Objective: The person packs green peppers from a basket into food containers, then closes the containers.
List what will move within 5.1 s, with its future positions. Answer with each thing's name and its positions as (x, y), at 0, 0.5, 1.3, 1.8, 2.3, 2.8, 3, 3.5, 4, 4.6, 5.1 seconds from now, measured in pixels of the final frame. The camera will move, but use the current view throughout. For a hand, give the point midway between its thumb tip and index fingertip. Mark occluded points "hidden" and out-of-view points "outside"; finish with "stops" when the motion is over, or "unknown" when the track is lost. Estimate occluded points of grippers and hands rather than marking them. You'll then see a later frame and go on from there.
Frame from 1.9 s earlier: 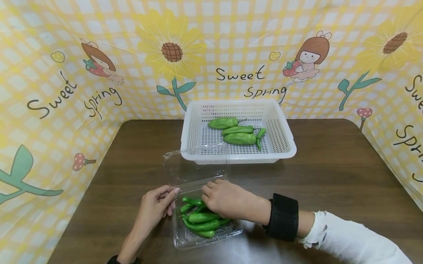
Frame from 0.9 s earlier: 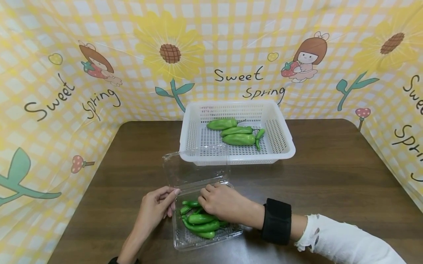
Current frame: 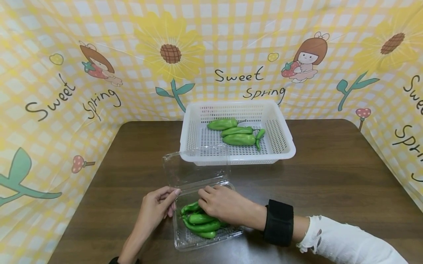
right hand: (201, 202) (203, 199) (225, 143) (238, 125) (249, 129) (250, 131) (252, 130) (255, 132) (255, 133) (253, 129) (255, 128)

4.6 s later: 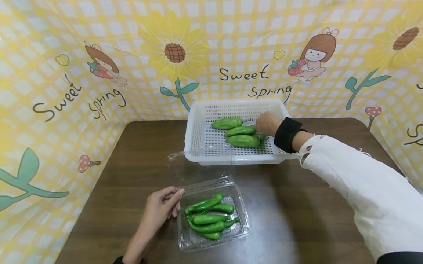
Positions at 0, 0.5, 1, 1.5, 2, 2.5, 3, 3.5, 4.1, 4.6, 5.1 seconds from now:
long curved green pepper: (262, 139) (264, 137) (265, 134) (267, 131) (269, 125) (269, 127) (269, 135) (261, 148) (238, 170) (222, 190) (213, 198)
right hand: (258, 128) (260, 127) (263, 128) (269, 127) (270, 126) (269, 131) (271, 140) (265, 153) (243, 174) (225, 192) (218, 200)

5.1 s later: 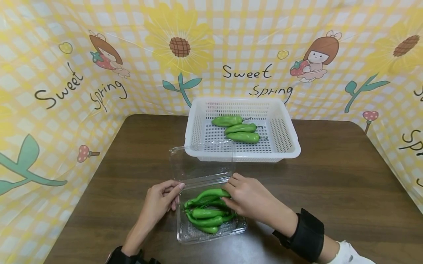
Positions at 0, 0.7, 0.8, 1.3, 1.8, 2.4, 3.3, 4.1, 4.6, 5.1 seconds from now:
right hand: (217, 195) (214, 198) (214, 198) (212, 199) (213, 199) (213, 201) (226, 145) (224, 103) (220, 108) (222, 120)

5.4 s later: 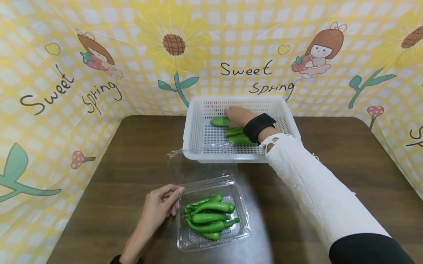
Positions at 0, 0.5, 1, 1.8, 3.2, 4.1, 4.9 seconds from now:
large plump green pepper: (223, 121) (222, 121) (226, 119) (232, 114) (247, 122) (262, 130) (236, 166)
right hand: (221, 122) (221, 122) (224, 119) (229, 114) (247, 125) (263, 133) (239, 165)

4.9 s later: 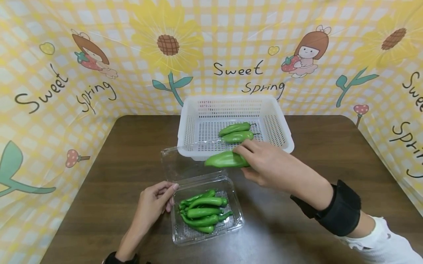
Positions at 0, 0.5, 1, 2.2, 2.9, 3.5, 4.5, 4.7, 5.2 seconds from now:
large plump green pepper: (227, 160) (211, 178) (199, 192) (196, 197) (196, 197) (201, 196) stops
right hand: (231, 161) (215, 178) (205, 190) (199, 194) (198, 196) (197, 184) (225, 123) (229, 114) (231, 110)

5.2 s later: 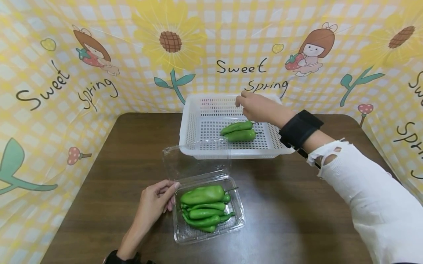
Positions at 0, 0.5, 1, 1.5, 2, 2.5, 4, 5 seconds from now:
medium tapered green pepper: (238, 127) (238, 127) (238, 127) (230, 128) (231, 128) (235, 123) (247, 127) (229, 178)
right hand: (234, 108) (235, 115) (232, 123) (231, 129) (232, 127) (237, 123) (248, 127) (230, 175)

